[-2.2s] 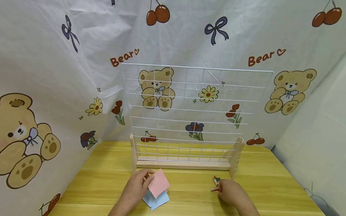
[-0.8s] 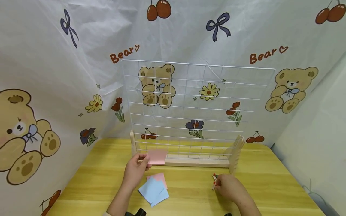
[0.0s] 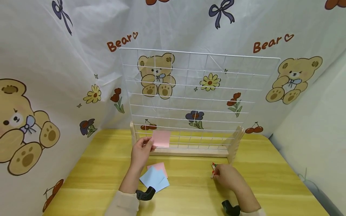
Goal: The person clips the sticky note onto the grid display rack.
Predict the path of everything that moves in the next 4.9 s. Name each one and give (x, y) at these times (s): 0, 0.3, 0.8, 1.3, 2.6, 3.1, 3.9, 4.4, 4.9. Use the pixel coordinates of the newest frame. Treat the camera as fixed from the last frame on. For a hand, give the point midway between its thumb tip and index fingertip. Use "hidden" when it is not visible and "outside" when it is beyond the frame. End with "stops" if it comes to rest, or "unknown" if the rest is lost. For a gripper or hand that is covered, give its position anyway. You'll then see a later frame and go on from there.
wooden clip with red decoration: (214, 173) (215, 173) (214, 171) (214, 171) (201, 170) (195, 166) (183, 150) (176, 141) (169, 132)
right hand: (217, 178) (217, 178) (216, 176) (216, 176) (201, 171) (196, 166) (185, 151) (178, 141) (172, 133)

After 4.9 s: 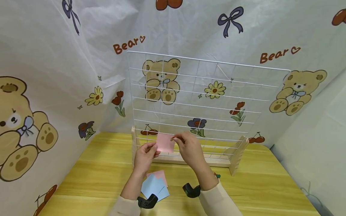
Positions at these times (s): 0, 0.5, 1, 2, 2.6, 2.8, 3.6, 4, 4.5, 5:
wooden clip with red decoration: (172, 139) (169, 133) stops
right hand: (175, 140) (171, 134) (169, 133) (169, 134) (169, 132) (169, 132) (172, 146) (174, 154) (178, 164) (184, 167)

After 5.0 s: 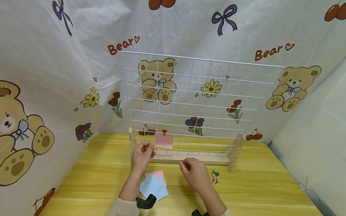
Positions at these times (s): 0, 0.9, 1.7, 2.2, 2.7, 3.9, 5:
left hand: (155, 145) (158, 148) (159, 162) (154, 178) (154, 188) (150, 182) (153, 179)
right hand: (182, 166) (206, 164) (212, 169) (215, 170) (217, 171) (215, 174) (217, 178)

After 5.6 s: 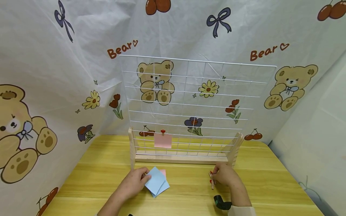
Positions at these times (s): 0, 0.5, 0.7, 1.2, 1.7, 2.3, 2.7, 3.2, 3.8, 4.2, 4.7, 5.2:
blue sticky note: (155, 181) (155, 180) (156, 180) (157, 174) (157, 170) (160, 166) (162, 162) (166, 159) (172, 154) (174, 151) (179, 148) (183, 146)
left hand: (153, 178) (153, 178) (154, 177) (154, 172) (153, 170) (154, 168) (156, 165) (159, 162) (165, 158) (168, 156) (173, 153) (177, 151)

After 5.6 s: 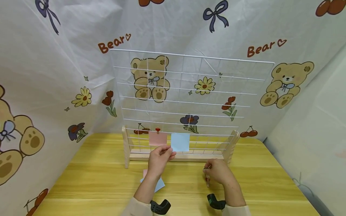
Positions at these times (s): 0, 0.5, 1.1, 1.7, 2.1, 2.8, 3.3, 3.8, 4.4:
wooden clip with green decoration: (205, 172) (205, 172) (203, 171) (198, 166) (196, 160) (194, 157) (190, 157) (187, 153) (185, 145)
right hand: (207, 171) (207, 171) (205, 171) (200, 165) (196, 160) (195, 157) (192, 157) (190, 153) (189, 145)

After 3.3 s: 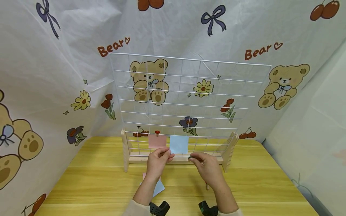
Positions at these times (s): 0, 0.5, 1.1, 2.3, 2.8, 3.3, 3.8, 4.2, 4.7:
wooden clip with green decoration: (190, 159) (187, 155) (185, 147) (180, 135) stops
right hand: (192, 159) (190, 155) (189, 147) (183, 133) (182, 134) (182, 133) (182, 133) (183, 132) (185, 139)

